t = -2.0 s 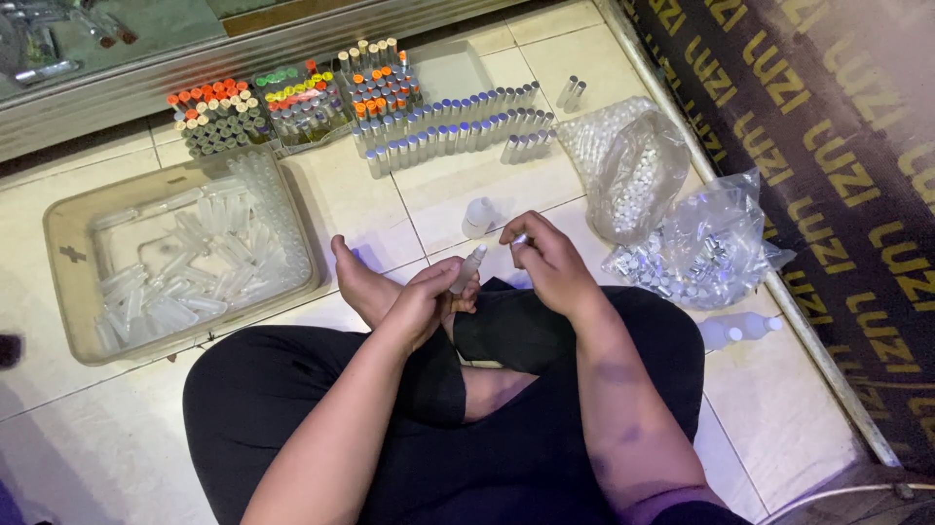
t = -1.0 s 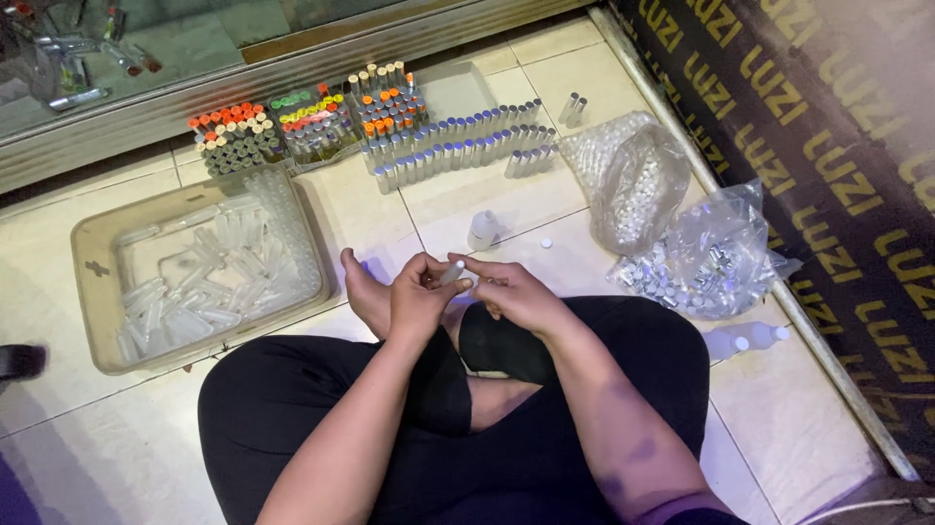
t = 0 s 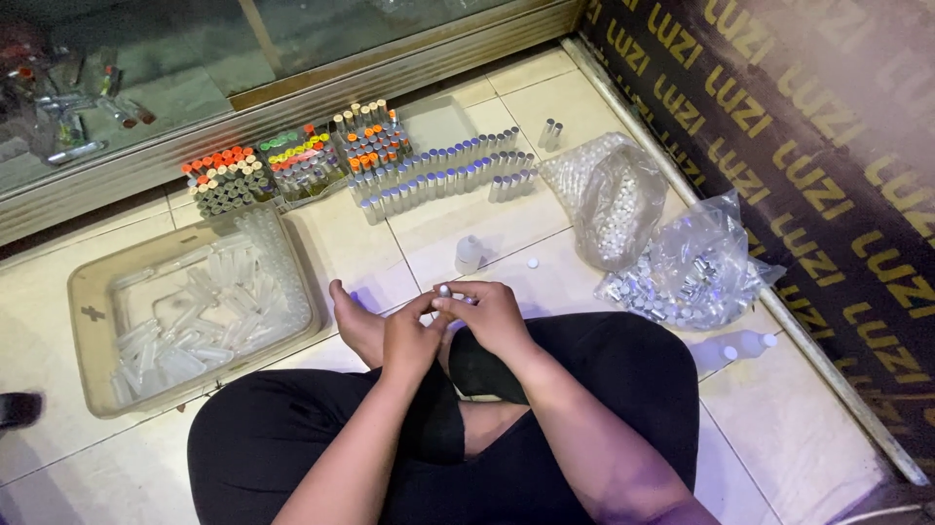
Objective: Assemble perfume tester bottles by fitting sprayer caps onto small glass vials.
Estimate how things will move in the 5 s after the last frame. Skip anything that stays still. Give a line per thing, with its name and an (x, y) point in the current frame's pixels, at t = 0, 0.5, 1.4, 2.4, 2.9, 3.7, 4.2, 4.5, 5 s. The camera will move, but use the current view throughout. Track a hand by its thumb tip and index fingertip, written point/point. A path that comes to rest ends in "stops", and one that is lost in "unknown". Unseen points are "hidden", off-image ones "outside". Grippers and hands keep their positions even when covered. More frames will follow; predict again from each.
small glass vial with white sprayer: (443, 299) (444, 297) (445, 288) (445, 278) (444, 280) stops
left hand: (450, 312)/(448, 292) (453, 310)/(447, 298) (458, 303)/(450, 290) (467, 293)/(467, 275) (458, 293)/(461, 277) stops
right hand: (434, 305)/(435, 286) (436, 297)/(436, 284) (466, 270)/(458, 265) (474, 280)/(463, 267) (469, 279)/(467, 276) (475, 282)/(466, 270) (474, 275)/(473, 282) (470, 273)/(469, 276) (469, 281)/(468, 279)

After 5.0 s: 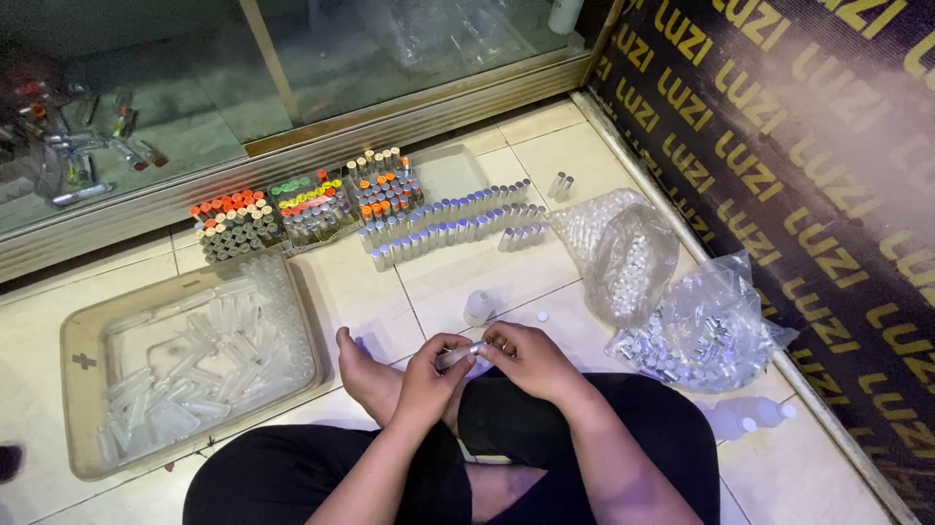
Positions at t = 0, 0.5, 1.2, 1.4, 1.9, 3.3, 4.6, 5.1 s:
small glass vial with white sprayer: (456, 356) (456, 356) (458, 357) (472, 338) (511, 227) (497, 240) stops
silver vial cap: (479, 349) (478, 348) (482, 348) (490, 327) (506, 221) (499, 231) stops
left hand: (473, 357)/(471, 344) (476, 359)/(472, 346) (475, 362)/(471, 345) (469, 354)/(460, 329) (424, 320)/(420, 313) (440, 336)/(438, 336) (368, 397)/(387, 345) (254, 353)/(248, 352)
right hand: (485, 349)/(483, 345) (485, 343)/(483, 353) (476, 355)/(474, 348) (485, 333)/(484, 322) (504, 231)/(504, 219) (528, 376)/(492, 334) (485, 378)/(467, 375) (433, 392)/(428, 376)

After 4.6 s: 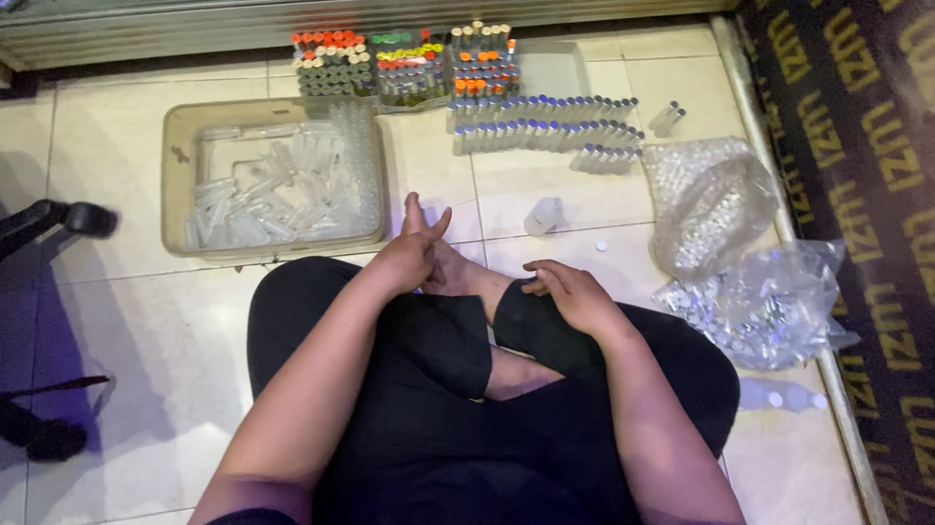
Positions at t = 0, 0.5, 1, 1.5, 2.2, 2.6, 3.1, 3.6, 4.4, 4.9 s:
small clear glass vial: hidden hidden (329, 190) (339, 177) (470, 204) (501, 245) (512, 249) (508, 247) (497, 231) (513, 246)
white sprayer with dip tube: hidden hidden hidden hidden hidden hidden hidden (697, 231) (587, 225) (537, 242)
left hand: (431, 256)/(459, 216) (328, 195)/(322, 194) (334, 190)/(323, 193) (346, 178)/(340, 168) (485, 219)/(474, 201) (500, 262)/(514, 246) (520, 263)/(518, 254) (515, 258)/(517, 248) (513, 239)/(509, 235) (522, 251)/(517, 247)
right hand: (544, 273)/(525, 267) (485, 275)/(483, 262) (479, 275)/(483, 261) (466, 284)/(470, 263) (515, 299)/(513, 286) (686, 263)/(692, 262) (680, 241)/(699, 221) (689, 236)/(693, 232) (591, 229)/(589, 216) (539, 245)/(537, 234)

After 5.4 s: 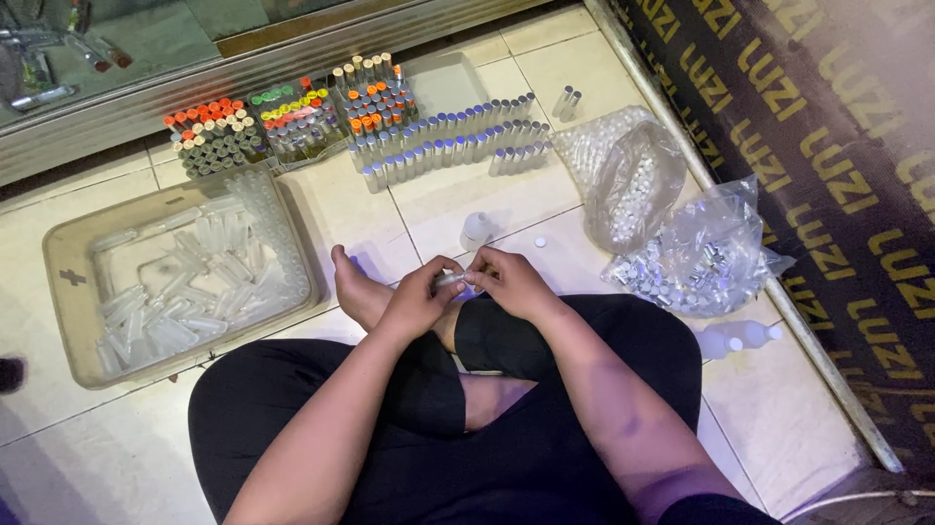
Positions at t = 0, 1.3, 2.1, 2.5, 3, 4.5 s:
small clear glass vial: (450, 279) (449, 285) (446, 291) (446, 294) (448, 298) (448, 283)
white sprayer with dip tube: (467, 274) (469, 281) (464, 288) (462, 291) (464, 295) (469, 276)
left hand: (462, 285)/(461, 271) (465, 291)/(458, 271) (462, 301)/(450, 295) (463, 303)/(451, 296) (463, 307)/(451, 301) (464, 291)/(461, 276)
right hand: (468, 275)/(470, 275) (467, 281)/(466, 280) (462, 286)/(460, 296) (462, 287)/(461, 304) (465, 290)/(466, 311) (473, 277)/(475, 287)

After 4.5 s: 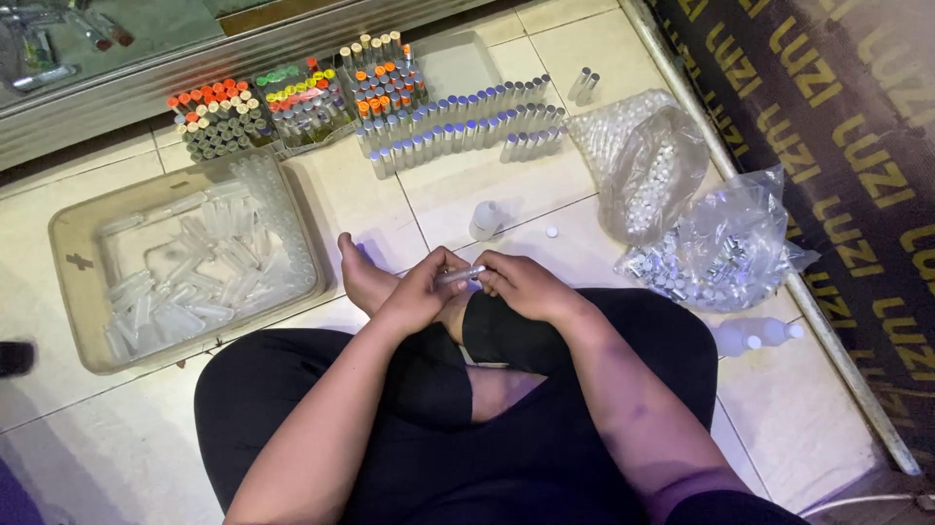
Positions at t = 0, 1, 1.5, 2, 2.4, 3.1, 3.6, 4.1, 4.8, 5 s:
small clear glass vial: (456, 277) (426, 238) (448, 263) (436, 249) (427, 242) (417, 233) (423, 238) stops
white sprayer with dip tube: (478, 270) (513, 248) hidden hidden hidden hidden hidden hidden hidden hidden
translucent plastic bottle: (486, 220) (486, 220) (486, 220) (486, 220) (486, 218) (475, 219) (460, 221) stops
left hand: (472, 285)/(469, 270) (427, 243)/(433, 239) (459, 274)/(458, 259) (455, 254)/(441, 240) (450, 252)/(442, 231) (431, 233)/(429, 236) (442, 232)/(437, 242) stops
right hand: (482, 271)/(483, 282) (508, 248)/(513, 260) (642, 227)/(671, 194) (533, 257)/(537, 217) (469, 238)/(480, 203) (460, 241)/(463, 202) (466, 236)/(446, 187) (474, 229)/(449, 185) stops

